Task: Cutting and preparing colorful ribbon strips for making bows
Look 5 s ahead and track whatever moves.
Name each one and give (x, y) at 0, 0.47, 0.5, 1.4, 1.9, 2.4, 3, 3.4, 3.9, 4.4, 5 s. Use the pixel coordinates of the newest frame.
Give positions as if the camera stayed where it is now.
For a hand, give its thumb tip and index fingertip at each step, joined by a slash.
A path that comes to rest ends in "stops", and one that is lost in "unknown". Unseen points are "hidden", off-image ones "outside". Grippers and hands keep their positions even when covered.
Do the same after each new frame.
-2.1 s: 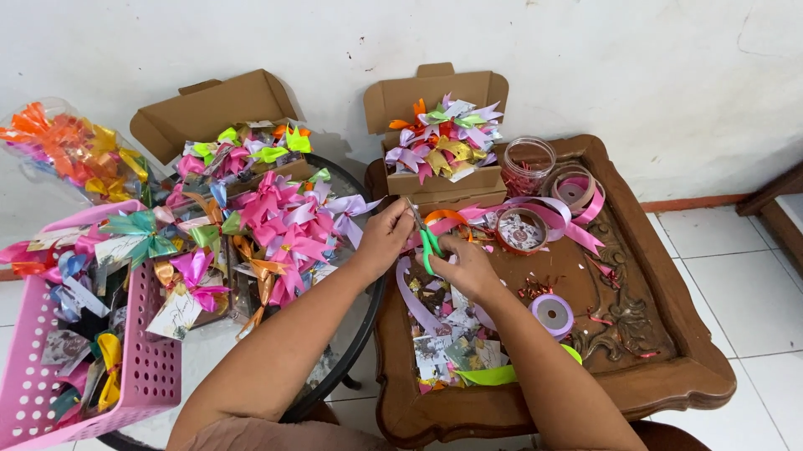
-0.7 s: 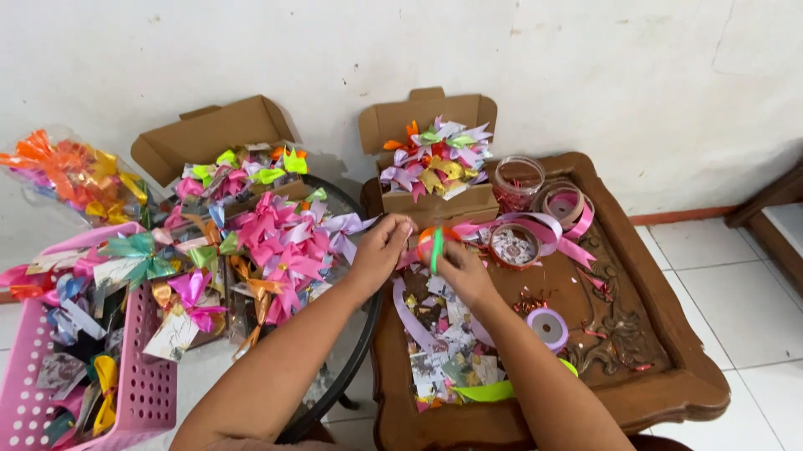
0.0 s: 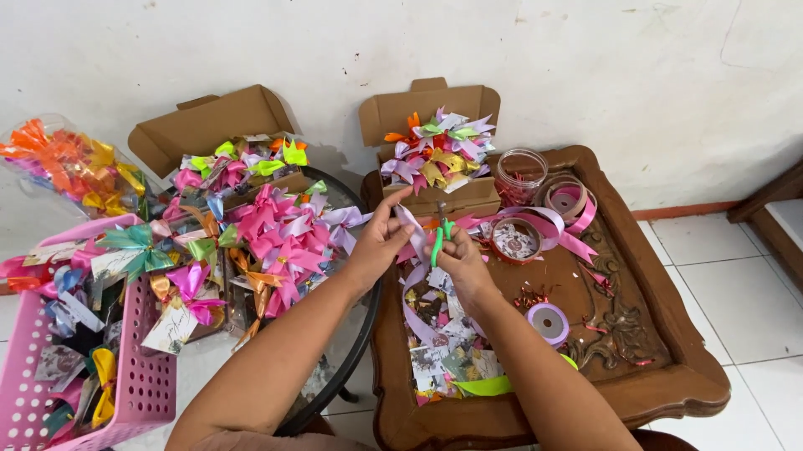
green-handled scissors: (443, 232) (451, 229) (453, 226) (494, 210) (469, 224) (456, 234) (476, 221) (496, 210) (524, 208) (487, 211) (442, 233)
lavender ribbon strip: (418, 268) (433, 264) (435, 263) (449, 278) (433, 295) stops
orange ribbon strip: (434, 224) (434, 224) (434, 224) (434, 224) (434, 224) (435, 225) (440, 257) (441, 231) (450, 205) (416, 219) (420, 234)
left hand: (409, 229)/(406, 191) (401, 219)/(390, 181) (397, 217)/(386, 180) (411, 223)/(420, 216) (418, 227)/(427, 225) (419, 229)/(427, 227) (434, 252)/(435, 211) (435, 251)/(447, 215) (394, 211)/(400, 205) (409, 220)/(411, 203) (422, 229)/(423, 214)
right hand: (423, 251)/(436, 234) (430, 247)/(446, 230) (433, 245)/(447, 229) (476, 230)/(488, 215) (461, 246)/(467, 242) (453, 255)/(468, 261) (463, 243)/(453, 241) (479, 223)/(463, 215) (504, 202)/(497, 214) (473, 232)/(476, 230) (423, 254)/(440, 230)

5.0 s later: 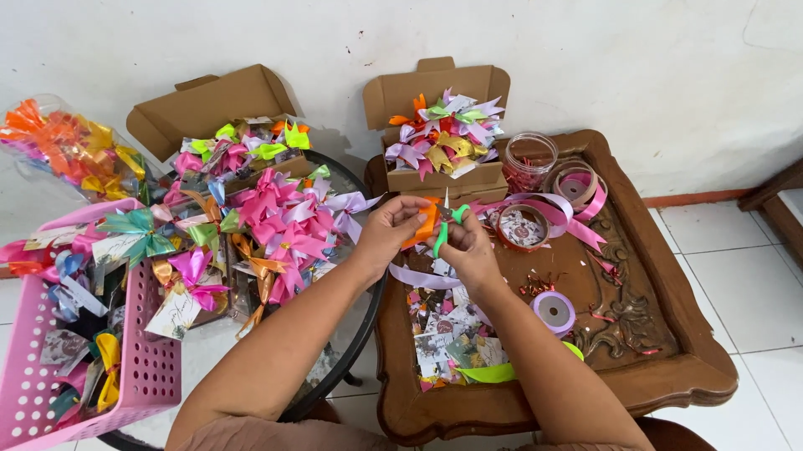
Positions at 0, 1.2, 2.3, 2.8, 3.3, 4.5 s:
green-handled scissors: (447, 222) (465, 214) (457, 214) (457, 214) (463, 213) (430, 234)
orange ribbon strip: (425, 223) (430, 252) (426, 254) (429, 248) (433, 244) (406, 249)
left hand: (426, 218)/(428, 202) (435, 236)/(437, 225) (429, 234)/(433, 227) (429, 233)/(433, 225) (435, 236)/(436, 226) (410, 213)/(415, 208)
right hand: (427, 243)/(445, 219) (438, 235)/(460, 206) (439, 235)/(463, 208) (442, 234)/(465, 208) (444, 232)/(468, 208) (426, 260)/(440, 262)

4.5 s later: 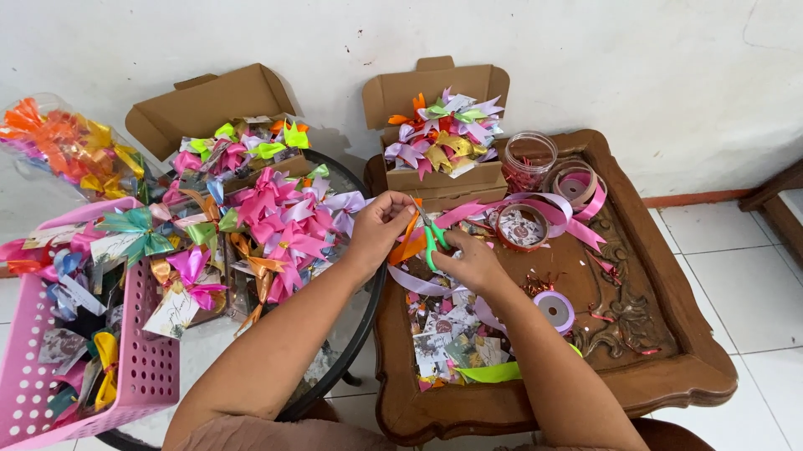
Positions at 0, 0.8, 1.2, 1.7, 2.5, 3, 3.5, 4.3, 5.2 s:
orange ribbon strip: (405, 247) (405, 261) stops
left hand: (410, 210)/(415, 206) (406, 207)/(412, 211) (406, 207)/(411, 212) (406, 209)/(411, 213) stops

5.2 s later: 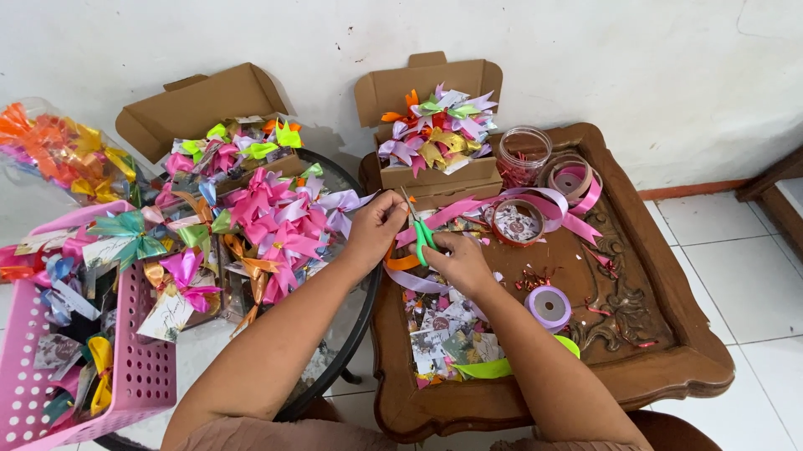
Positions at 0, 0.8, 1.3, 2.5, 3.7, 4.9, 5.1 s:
green-handled scissors: (420, 227) (420, 227) (442, 217) (503, 197) (463, 210) stops
orange ribbon strip: (400, 263) (400, 262) (399, 260) (432, 211) (437, 226) (419, 257) (418, 259)
left hand: (403, 208)/(405, 217) (403, 209)/(405, 217) (405, 206)/(413, 213) (414, 214)/(422, 196) (425, 228)/(431, 232) (424, 232)/(426, 226) (425, 232)/(427, 225)
right hand: (417, 252)/(433, 265) (422, 251)/(434, 264) (425, 229)/(429, 245) (473, 205)/(495, 197) (434, 226)/(458, 204) stops

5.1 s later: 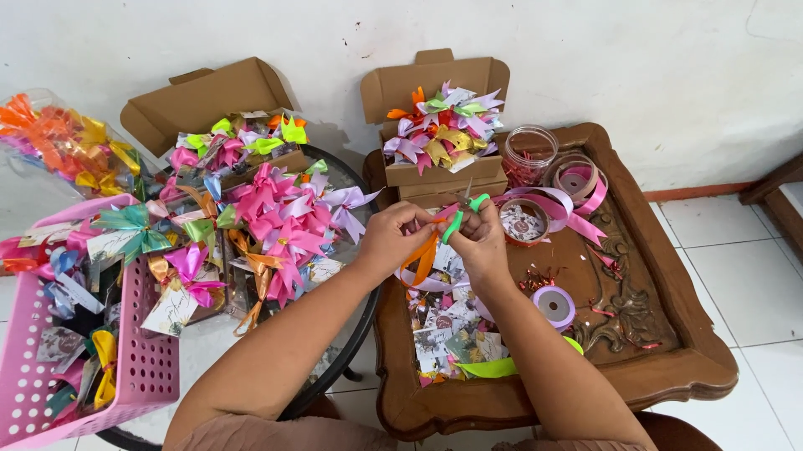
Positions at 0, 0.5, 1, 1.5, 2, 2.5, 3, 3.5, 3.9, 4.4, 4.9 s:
green-handled scissors: (463, 209) (460, 211) (460, 209) (466, 208) (461, 210) (467, 207) (465, 207) (432, 223) (430, 226) stops
orange ribbon strip: (423, 257) (414, 282) (409, 271) (413, 261) (407, 265) (402, 271) (401, 272) (401, 257) (400, 259) (399, 262) (402, 285)
left hand: (431, 230)/(432, 223) (431, 230)/(434, 223) (428, 230)/(436, 224) (431, 224)/(434, 220) (432, 227)/(435, 225) (435, 234)/(435, 226) (433, 226)/(435, 221) (413, 203)/(415, 202) (410, 202)/(413, 200) (411, 204)/(415, 203) (407, 201)/(413, 215)
right hand: (436, 226)/(462, 203) (437, 225)/(466, 204) (439, 225)/(466, 207) (443, 224)/(465, 203) (441, 226)/(467, 207) (447, 224)/(472, 207) (443, 224)/(471, 207) (422, 249)/(430, 241) (425, 252)/(438, 252) stops

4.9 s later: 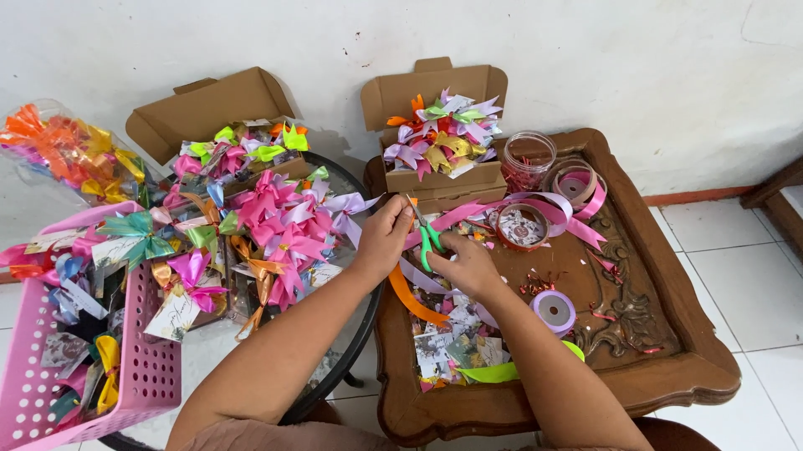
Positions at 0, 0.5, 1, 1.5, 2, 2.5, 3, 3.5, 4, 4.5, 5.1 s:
green-handled scissors: (425, 233) (425, 234) (423, 234) (424, 234) (425, 234) (423, 234) (424, 235) (426, 233) (427, 233) (430, 230) (457, 215)
orange ribbon strip: (403, 291) (394, 309) (388, 291) (413, 202) (412, 203) (414, 205) (414, 206) (417, 206) (416, 208) (416, 207) (419, 227)
left hand: (407, 208)/(413, 222) (405, 206)/(410, 221) (406, 207)/(409, 221) (406, 208)/(408, 222) (406, 207)/(410, 223) (406, 209)/(409, 226) (407, 210)/(408, 228) (410, 210)/(411, 227) (410, 211)/(410, 229) (411, 211)/(413, 227) (420, 212)/(429, 226)
right hand: (424, 258)/(437, 262) (421, 257)/(438, 264) (421, 258)/(435, 264) (419, 258)/(437, 266) (421, 257)/(437, 266) (421, 257)/(433, 268) (421, 258)/(438, 268) (424, 257)/(438, 265) (424, 257)/(443, 267) (429, 252)/(439, 264) (442, 231)/(437, 225)

